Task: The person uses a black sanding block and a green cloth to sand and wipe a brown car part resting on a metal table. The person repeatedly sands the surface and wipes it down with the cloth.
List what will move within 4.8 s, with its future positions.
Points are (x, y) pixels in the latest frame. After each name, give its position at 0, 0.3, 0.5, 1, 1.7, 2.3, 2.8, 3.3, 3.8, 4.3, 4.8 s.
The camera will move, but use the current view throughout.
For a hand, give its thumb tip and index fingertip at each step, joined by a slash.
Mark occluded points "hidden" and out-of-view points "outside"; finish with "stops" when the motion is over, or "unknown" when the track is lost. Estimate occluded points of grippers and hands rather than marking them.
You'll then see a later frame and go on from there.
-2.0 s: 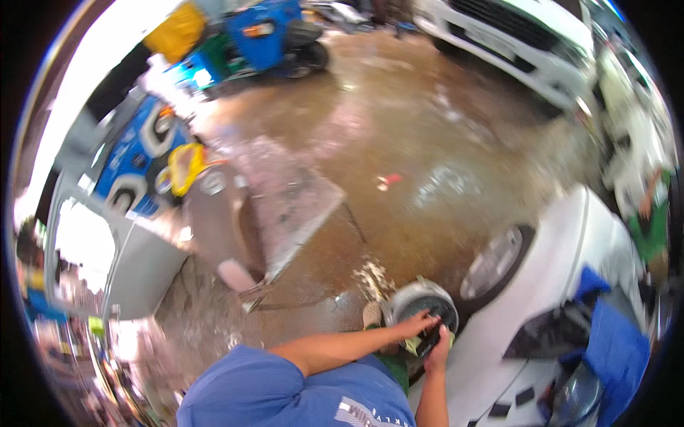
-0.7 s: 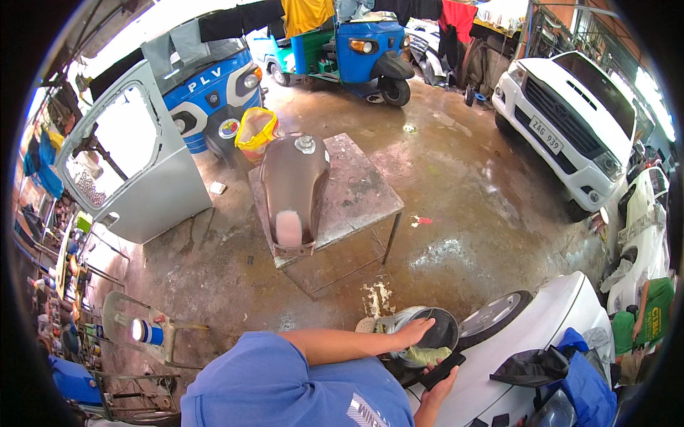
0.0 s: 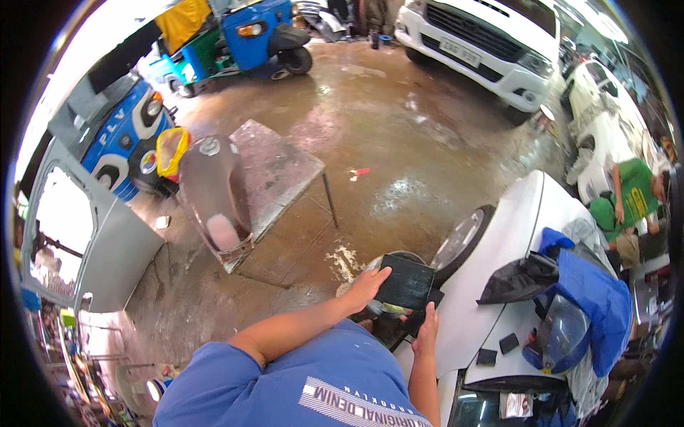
black sanding block: (424, 312) (433, 314) (437, 312) (409, 311) (398, 294) (318, 313) (282, 294) (308, 298) (313, 304) (305, 300) (268, 303)
black sandpaper sheet: (405, 282) (411, 299) (412, 300) (358, 289) (294, 302) (275, 311) (270, 313) (287, 313) (291, 318) (282, 311) (253, 297)
left hand: (387, 269)/(395, 277) (399, 286)/(403, 293) (398, 289)/(401, 293) (355, 289)/(350, 283) (281, 302)/(285, 299) (262, 302)/(273, 302) (258, 304)/(269, 303) (269, 306)/(275, 299) (245, 254)/(238, 229) (252, 276)/(250, 259) (254, 292)/(269, 290)
right hand: (432, 303)/(421, 300) (427, 308)/(428, 300) (427, 309)/(429, 300) (418, 295)/(407, 301) (401, 282)/(394, 287) (318, 307)/(323, 305) (276, 312)/(282, 300) (297, 316)/(306, 302) (301, 323)/(309, 312) (294, 316)/(303, 305) (268, 298)/(266, 296)

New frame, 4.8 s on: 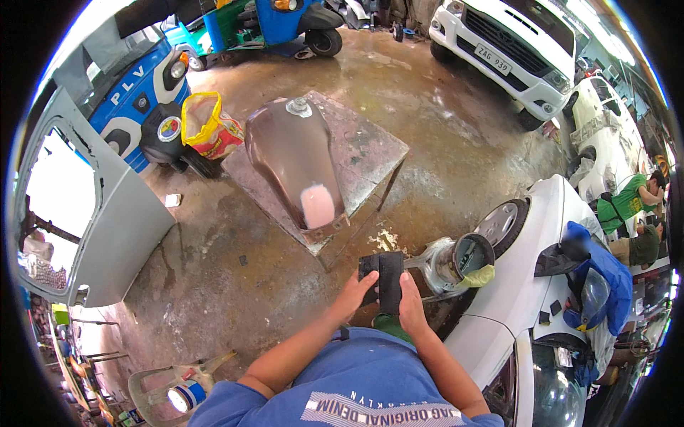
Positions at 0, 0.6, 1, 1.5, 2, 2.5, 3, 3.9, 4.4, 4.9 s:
black sanding block: (391, 282) (387, 288) (385, 291) (387, 288) (443, 283) (471, 279) (475, 254) (479, 269) (533, 257) (461, 316)
black sandpaper sheet: (370, 278) (384, 278) (383, 281) (382, 283) (397, 256) hidden hidden hidden hidden hidden
green cloth: (479, 276) (479, 276) (479, 276) (479, 276) (479, 276) (479, 276) (479, 276) (474, 264) (506, 239) (452, 256)
left hand: (374, 271)/(380, 268) (370, 278)/(379, 276) (368, 281)/(378, 281) (370, 284)/(373, 276) (392, 267)/(392, 272) (427, 256)/(421, 264) (416, 263)/(405, 265) (422, 262)/(414, 264) (489, 220)/(490, 236) (448, 240)/(465, 254)
right hand: (402, 275)/(387, 274) (380, 299)/(404, 270) (377, 304)/(401, 276) (394, 287)/(416, 265) (402, 280)/(418, 254) (468, 273)/(474, 273) (471, 258)/(472, 257) (480, 262)/(474, 268) (544, 251)/(530, 249) (477, 315)/(462, 311)

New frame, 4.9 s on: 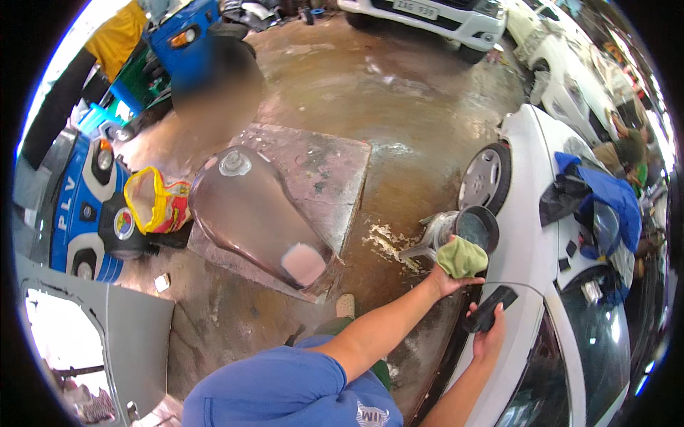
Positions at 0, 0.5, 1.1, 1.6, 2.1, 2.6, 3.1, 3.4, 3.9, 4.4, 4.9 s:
black sanding block: (489, 310) (388, 408) (311, 310) (313, 262) (296, 260) (310, 259) (324, 259) (325, 257) (304, 257) (292, 261) (312, 249)
green cloth: (462, 257) (420, 265) (277, 219) (285, 236) (280, 236) (286, 239) (284, 236) (286, 239) (276, 233) stops
left hand: (450, 238)/(472, 244) (422, 267)/(431, 251) (269, 225)/(294, 228) (257, 248)/(284, 247) (255, 247)/(279, 246) (257, 252)/(282, 250) (256, 249)/(282, 249) (258, 251)/(284, 250) (256, 245)/(282, 238) stops
right hand: (504, 305)/(489, 302) (402, 409)/(394, 404) (301, 316)/(320, 306) (298, 263)/(314, 261) (280, 263)/(293, 256) (298, 261)/(312, 259) (312, 260)/(324, 258) (316, 258)/(329, 257) (290, 258)/(305, 254) (281, 258)/(295, 256) (301, 250)/(313, 248)

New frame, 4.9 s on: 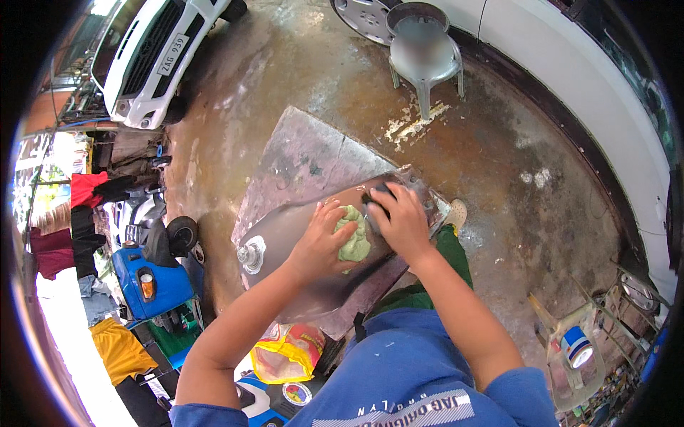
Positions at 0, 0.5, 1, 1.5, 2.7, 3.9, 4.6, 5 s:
black sanding block: (377, 195) (392, 187) (382, 226) (386, 201) (392, 225) (390, 230) (380, 188) (383, 184)
left hand: (357, 260)/(356, 224) (356, 262)/(360, 224) (354, 263)/(357, 225) (353, 263)/(357, 224) (345, 269)/(353, 230) (335, 278)/(352, 234) (338, 276)/(355, 234) (333, 278)/(356, 239)
right hand: (374, 208)/(377, 194) (390, 198)/(395, 186) (377, 239)/(382, 223) (384, 210)/(387, 196) (387, 229)/(390, 212) (382, 238)/(385, 219) (375, 211)/(377, 195) (376, 206)/(380, 190)

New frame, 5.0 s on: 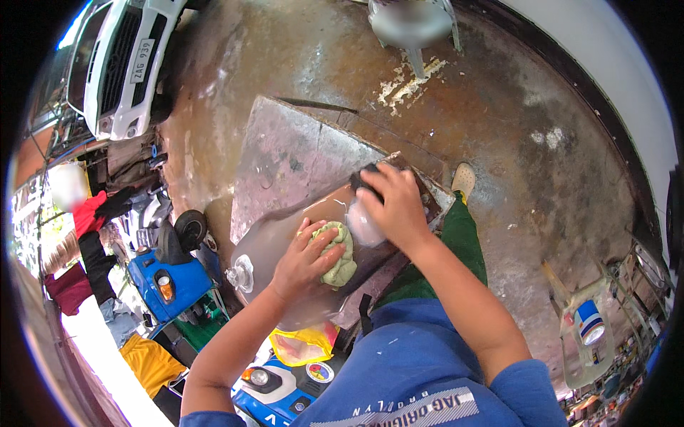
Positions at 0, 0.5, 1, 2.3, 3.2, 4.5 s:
black sanding block: (368, 181) (378, 225) (380, 181) (375, 176) (381, 195) (401, 217)
left hand: (327, 286)/(343, 250) (329, 287)/(344, 249) (336, 284)/(345, 246) (339, 269)/(342, 234) (330, 271)/(335, 237) (328, 273)/(332, 240)
right hand: (363, 209)/(365, 189) (376, 236)/(377, 216) (371, 191)/(379, 165) (372, 199)/(377, 177) (381, 205)/(383, 185) (395, 222)/(398, 203)

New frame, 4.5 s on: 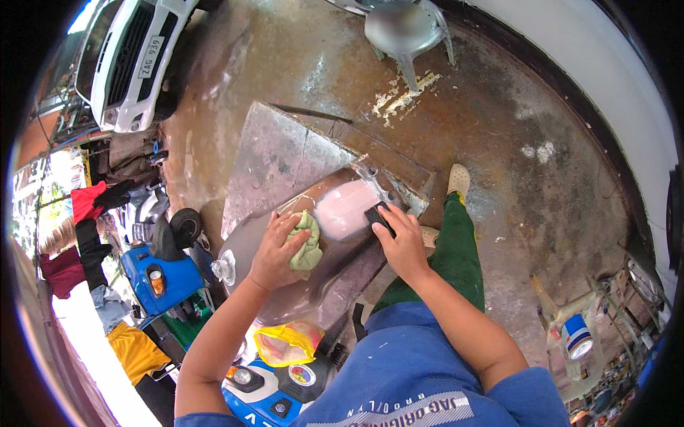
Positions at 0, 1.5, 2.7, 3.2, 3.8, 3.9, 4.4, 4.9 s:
black sanding block: (378, 218) (350, 173) (349, 176) (368, 205) (364, 199) (355, 178) (356, 205) (333, 181)
green cloth: (306, 241) (305, 244) (305, 237) (305, 241) (305, 241) (304, 238) (310, 233) (317, 225)
left hand: (306, 267)/(310, 234) (308, 265)/(311, 240) (306, 266)/(311, 231) (307, 267)/(310, 234) (313, 270)/(310, 235) (315, 266)/(308, 231) (326, 252)/(311, 225) (329, 245)/(315, 221)
right hand: (372, 222)/(377, 205) (347, 190)/(351, 173) (350, 188)/(355, 172) (363, 211)/(370, 194) (362, 208)/(367, 190) (351, 190)/(358, 173) (352, 217)/(356, 199) (330, 195)/(334, 179)

